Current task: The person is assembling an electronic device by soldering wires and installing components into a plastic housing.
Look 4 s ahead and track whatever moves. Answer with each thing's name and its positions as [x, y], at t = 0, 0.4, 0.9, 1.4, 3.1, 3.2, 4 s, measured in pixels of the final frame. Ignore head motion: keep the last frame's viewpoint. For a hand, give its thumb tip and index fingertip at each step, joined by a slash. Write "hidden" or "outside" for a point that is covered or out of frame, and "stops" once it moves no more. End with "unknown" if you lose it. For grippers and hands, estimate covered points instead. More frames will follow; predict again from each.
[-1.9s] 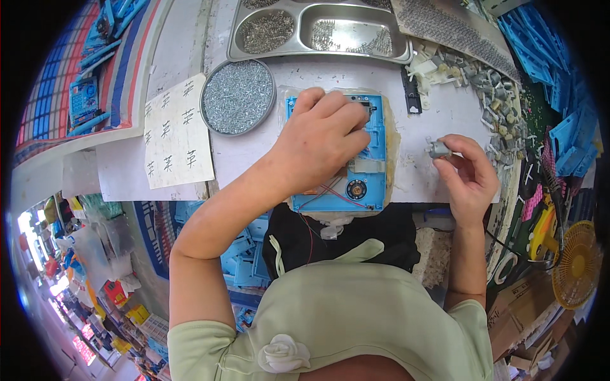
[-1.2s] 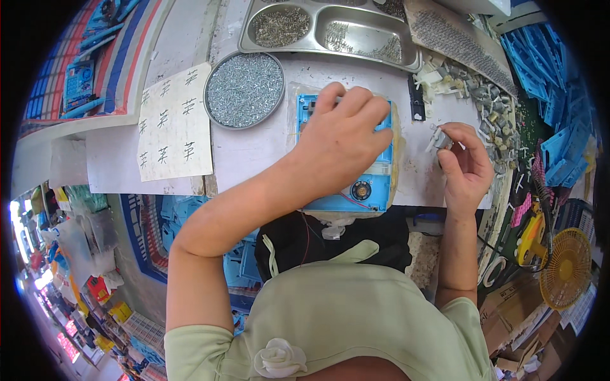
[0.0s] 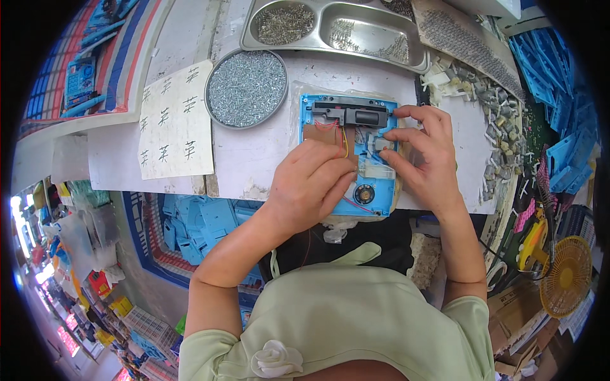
thin yellow wire: [345, 143] [345, 142] [331, 140] hidden hidden hidden hidden
thin dark blue wire: [367, 149] [368, 141] [369, 132] [373, 139] [376, 140] [377, 141] [385, 144]
left hand: [347, 174]/[350, 165] [344, 175]/[345, 166] [320, 145]/[312, 121] [365, 143]/[377, 127] [362, 152]/[367, 142] [365, 151]/[370, 141] [372, 143]/[378, 137]
right hand: [389, 155]/[393, 137] [387, 151]/[385, 134] [376, 142]/[374, 131] [376, 146]/[384, 139] [380, 152]/[384, 144] [379, 151]/[383, 143] [546, 221]/[543, 212]

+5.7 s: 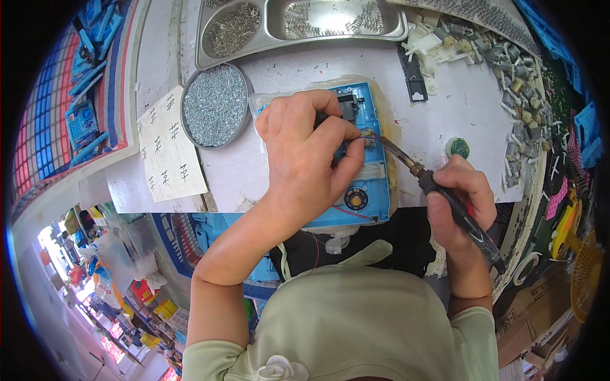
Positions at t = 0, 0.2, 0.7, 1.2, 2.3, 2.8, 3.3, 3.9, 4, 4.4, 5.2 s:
black-handled soldering iron: [446, 199] [444, 199] [441, 207] [462, 207] [467, 210] [464, 209] [453, 215] [442, 216] [442, 216] [438, 214] [456, 218]
right hand: [423, 195]/[437, 174] [420, 196]/[435, 175] [419, 201]/[436, 184] [437, 206]/[458, 189] [433, 205]/[453, 191] [437, 201]/[456, 187] [428, 205]/[445, 191] [418, 209]/[431, 195] [417, 208]/[431, 194] [414, 206]/[428, 194] [430, 208]/[448, 197]

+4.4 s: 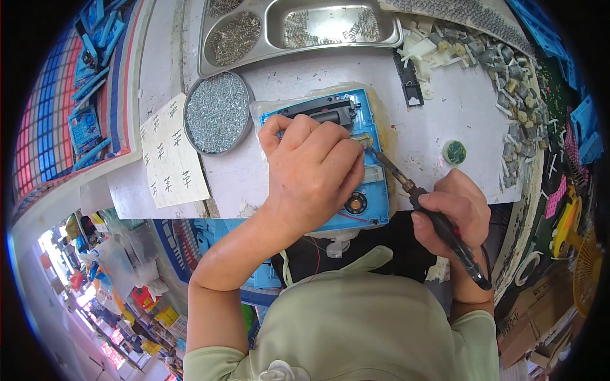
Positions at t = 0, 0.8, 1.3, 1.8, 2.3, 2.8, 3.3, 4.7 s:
black-handled soldering iron: [434, 213] [449, 216] [449, 215] [457, 202] [457, 203] [460, 200] [434, 185] [442, 192]
left hand: [352, 155]/[356, 152] [349, 156]/[354, 152] [350, 156]/[357, 150] [275, 167]/[280, 151] [332, 180]/[352, 159] [304, 165]/[310, 157] [291, 168]/[293, 147] [337, 167]/[347, 157]
right hand: [412, 208]/[425, 195] [428, 209]/[444, 197] [428, 208]/[442, 197] [439, 198]/[456, 181] [438, 197]/[454, 180] [441, 194]/[458, 175] [405, 186]/[426, 158] [417, 190]/[434, 164]

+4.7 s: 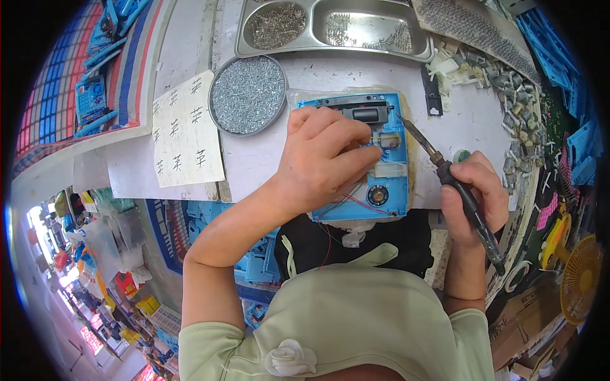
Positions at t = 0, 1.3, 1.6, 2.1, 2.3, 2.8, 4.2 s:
black-handled soldering iron: [459, 190] [388, 124] [383, 129] [386, 131] [394, 132] [439, 191] [435, 193]
left hand: [363, 161]/[378, 151] [349, 144]/[348, 136] [351, 144]/[349, 137] [352, 150]/[349, 142] [349, 143]/[345, 137] [348, 138]/[342, 137] [346, 135]/[340, 134]
right hand: [437, 187]/[455, 165] [375, 140]/[380, 102] [371, 137]/[369, 105] [370, 138]/[370, 106] [376, 143]/[379, 108] [419, 189]/[436, 169] [415, 191]/[426, 175]

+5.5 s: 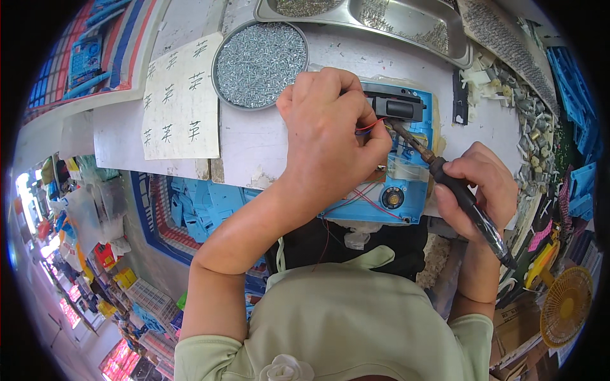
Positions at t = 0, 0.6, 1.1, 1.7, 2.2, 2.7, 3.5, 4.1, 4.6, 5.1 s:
black-handled soldering iron: [455, 186] [471, 202] [496, 217] [465, 142] [462, 147] [467, 167] [493, 231] [471, 223] [467, 221] [476, 220]
short red wire: [370, 125] [366, 126] [349, 116] stops
left hand: [370, 128]/[364, 125] [367, 126]/[363, 124] [378, 151]/[375, 141] [393, 159]/[393, 152] [397, 160]/[394, 152] [394, 156]/[393, 152] [379, 181]/[385, 178] stops
right hand: [436, 184]/[449, 165] [446, 197]/[464, 179] [473, 215]/[494, 195] [417, 162]/[444, 118] [414, 159]/[443, 120] [427, 169]/[437, 136] [488, 238]/[489, 211] [462, 231]/[459, 212] [459, 228]/[457, 209] [470, 228]/[468, 203]

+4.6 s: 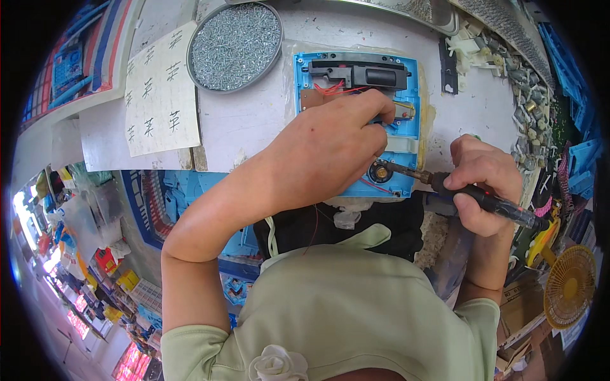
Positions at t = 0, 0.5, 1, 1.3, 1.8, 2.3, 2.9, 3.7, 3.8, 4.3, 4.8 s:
black-handled soldering iron: [464, 190] [474, 190] [472, 189] [470, 194] [544, 231] [567, 247] [567, 198] [567, 198] [567, 198] [567, 198] hidden
left hand: [368, 154]/[373, 148] [368, 156]/[372, 149] [366, 157]/[374, 150] [368, 156]/[376, 152] [361, 158]/[370, 150] [348, 160]/[362, 146] [347, 155]/[375, 142] [380, 134]/[395, 114] [382, 131]/[395, 114] [371, 119]/[375, 88] [376, 102]/[369, 85]
right hand: [456, 203]/[452, 182] [468, 202]/[464, 175] [462, 202]/[459, 176] [457, 202]/[457, 180] [545, 240]/[547, 224] [569, 228]/[569, 225] [407, 114]/[422, 111] [416, 115]/[426, 116] [416, 111]/[431, 110] [412, 112]/[421, 119] [395, 111]/[412, 118]

